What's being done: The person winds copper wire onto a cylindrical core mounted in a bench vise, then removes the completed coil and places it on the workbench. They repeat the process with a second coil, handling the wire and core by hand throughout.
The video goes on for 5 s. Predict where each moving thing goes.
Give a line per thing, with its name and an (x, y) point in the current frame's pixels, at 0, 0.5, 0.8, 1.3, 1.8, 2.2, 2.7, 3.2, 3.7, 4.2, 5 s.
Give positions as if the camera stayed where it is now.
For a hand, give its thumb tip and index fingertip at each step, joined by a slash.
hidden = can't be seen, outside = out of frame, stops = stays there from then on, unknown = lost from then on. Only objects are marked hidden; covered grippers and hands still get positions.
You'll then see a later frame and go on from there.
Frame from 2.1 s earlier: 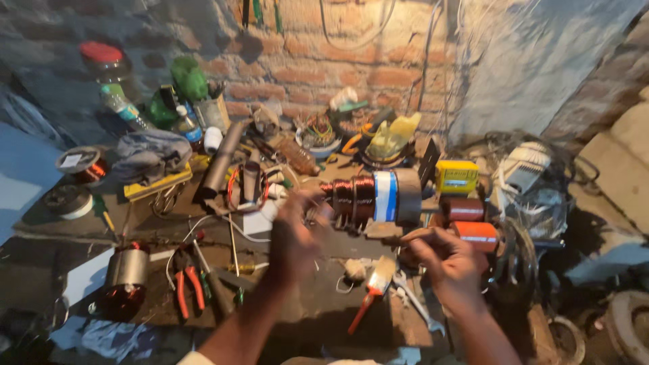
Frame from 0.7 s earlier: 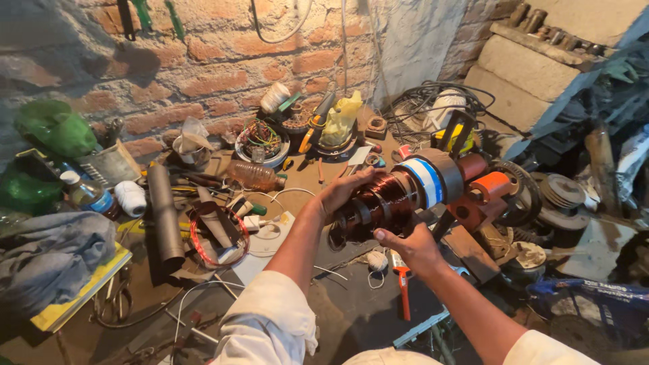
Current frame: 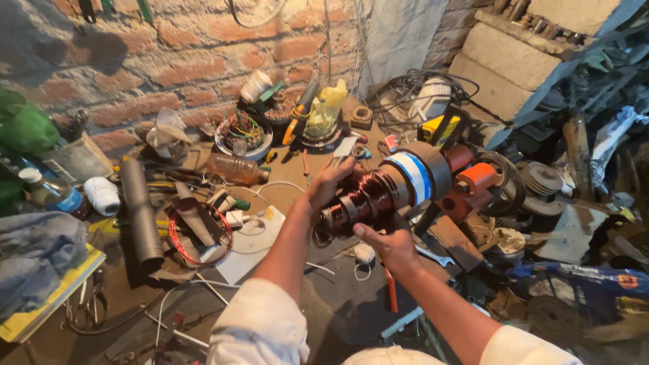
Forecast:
large copper wire coil bundle: (361, 202) (341, 214) (320, 240) (324, 313) (386, 326) (418, 346) (401, 312) (356, 295) (316, 286) (288, 331) (294, 364)
red-handled pliers: outside outside outside outside outside outside outside outside (251, 309) (269, 285) (269, 285)
small hammer with ribbed grip: (223, 339) (223, 339) (223, 339) (223, 339) (223, 339) (223, 339) (223, 339) (223, 339) (241, 286) (271, 255) (271, 255)
long green-handled screwdriver: (260, 313) (260, 313) (260, 313) (260, 313) (260, 313) (260, 313) (260, 313) (260, 313) (248, 278) (255, 266) (255, 266)
left hand: (351, 155)/(365, 169) (325, 162)/(344, 182) (308, 173)/(315, 205) (309, 316)/(300, 277) (360, 318)/(357, 298) (392, 354)/(385, 335) (376, 325)/(366, 310) (254, 349)/outside (265, 304)/(236, 316) outside outside
right hand: (359, 228)/(361, 215) (322, 240)/(325, 228) (300, 267)/(296, 269) (334, 296)/(326, 288) (405, 322)/(376, 299) (430, 326)/(407, 307) (408, 289)/(387, 281) (372, 278)/(352, 274) (340, 273)/(322, 268) (308, 309)/(288, 306) (307, 350)/(285, 339)

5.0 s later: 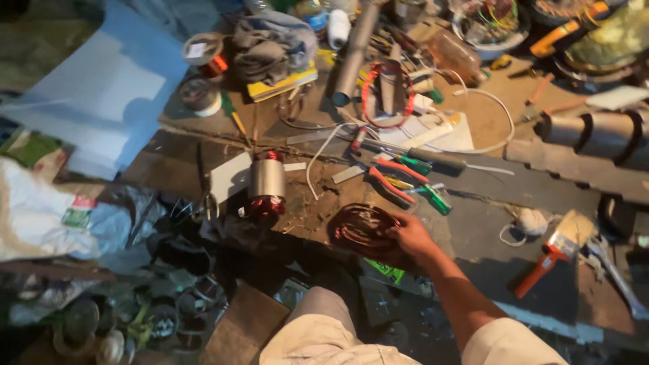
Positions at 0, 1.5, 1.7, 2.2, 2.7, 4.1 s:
large copper wire coil bundle: (365, 229) (335, 229) (339, 227) (336, 230) (339, 232) (345, 234)
left hand: (268, 327)/(263, 321) (306, 279)/(317, 267) (308, 275)/(316, 262) (318, 219)/(324, 210) (337, 220)/(343, 212) (332, 225)/(340, 221)
right hand: (381, 230)/(371, 210) (347, 239)/(358, 236) (363, 229)/(370, 225) (363, 226)/(363, 223) (356, 229)/(364, 222) (405, 225)/(397, 222)

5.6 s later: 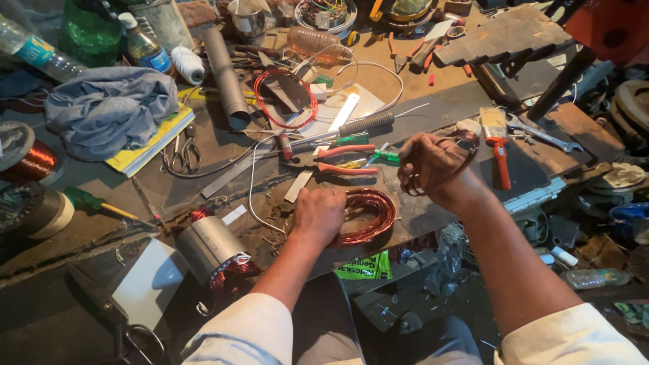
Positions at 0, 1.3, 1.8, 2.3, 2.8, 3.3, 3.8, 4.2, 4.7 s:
small bunch of copper wire loops: (436, 165) (413, 190) (431, 187) (449, 157) (447, 159) (447, 166) (456, 171) (467, 172) (463, 174)
left hand: (339, 200)/(339, 201) (356, 210)/(347, 206) (351, 215)/(350, 209) (347, 216)/(344, 210) (366, 219)/(363, 210) (397, 231)/(389, 211) (366, 206)/(360, 203) (354, 186)/(351, 190) (365, 216)/(363, 218)
right hand: (423, 137)/(407, 153) (412, 184)/(400, 183) (433, 178)/(421, 175) (451, 145)/(444, 137) (457, 144)/(443, 138) (451, 156)/(439, 147) (461, 165)/(450, 153) (479, 162)/(464, 151) (486, 159)/(459, 157)

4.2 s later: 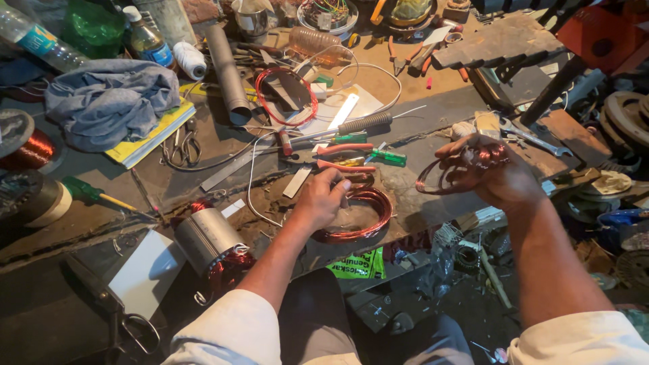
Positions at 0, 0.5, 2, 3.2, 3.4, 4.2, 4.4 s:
small bunch of copper wire loops: (458, 169) (455, 171) (454, 172) (453, 177) (437, 184) (477, 165) (489, 159)
left hand: (350, 181)/(346, 186) (359, 212)/(358, 214) (363, 221)/(367, 200) (334, 202)/(339, 190) (379, 197)/(375, 191) (332, 201)/(344, 198) (322, 201)/(334, 199)
right hand: (470, 159)/(456, 150) (477, 157)/(451, 155) (470, 152)/(450, 151) (464, 159)/(445, 160) (440, 172)/(426, 169) (476, 164)/(453, 152) (495, 153)/(467, 143)

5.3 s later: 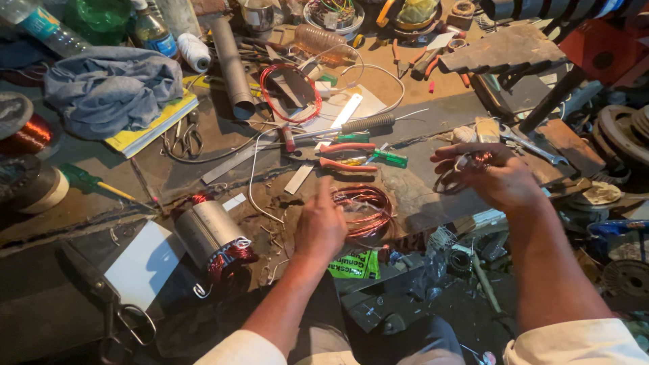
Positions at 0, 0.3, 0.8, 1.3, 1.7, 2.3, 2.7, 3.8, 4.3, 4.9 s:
small bunch of copper wire loops: (462, 171) (453, 175) (456, 168) (463, 150) (463, 114) (426, 159) (373, 212) (363, 217) (368, 214) (367, 211)
left hand: (336, 209)/(331, 188) (346, 220)/(350, 212) (339, 208)/(335, 207) (348, 212)/(349, 206) (346, 209)/(337, 210) (353, 218)/(341, 205) (342, 215)/(337, 211) (336, 214)/(334, 213) (333, 200)/(330, 205) (335, 204)/(325, 193)
right hand: (459, 171)/(442, 155) (447, 173)/(432, 159) (452, 170)/(436, 153) (459, 139)/(447, 131) (458, 94)/(445, 88) (415, 150)/(401, 142) (361, 200)/(347, 187) (350, 198)/(346, 186) (361, 197)/(356, 181) (361, 192)/(354, 182)

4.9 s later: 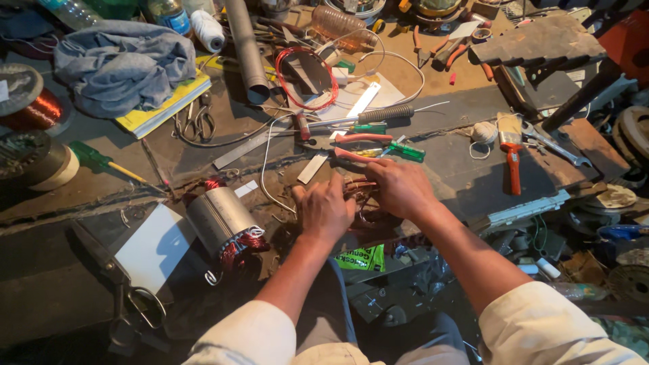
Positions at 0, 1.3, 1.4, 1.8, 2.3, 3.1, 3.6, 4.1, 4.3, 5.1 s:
small bunch of copper wire loops: (383, 206) (497, 130) (497, 131) (499, 135) (519, 124) (396, 202) (484, 145) (505, 121) (507, 125) (505, 135)
left hand: (351, 197)/(341, 186) (354, 193)/(354, 183) (349, 193)/(351, 184) (346, 181)/(346, 181) (352, 185)/(345, 173) (354, 195)/(361, 189) (350, 194)/(353, 188) (348, 179)/(349, 177) (349, 178)/(349, 175) (347, 187)/(347, 181)
right hand: (377, 186)/(371, 176) (503, 78)/(472, 111) (502, 79)/(471, 113) (501, 85)/(473, 121) (520, 75)/(485, 112) (391, 198)/(391, 187) (503, 106)/(481, 128) (526, 62)/(490, 95) (529, 63)/(489, 100) (525, 72)/(485, 113)

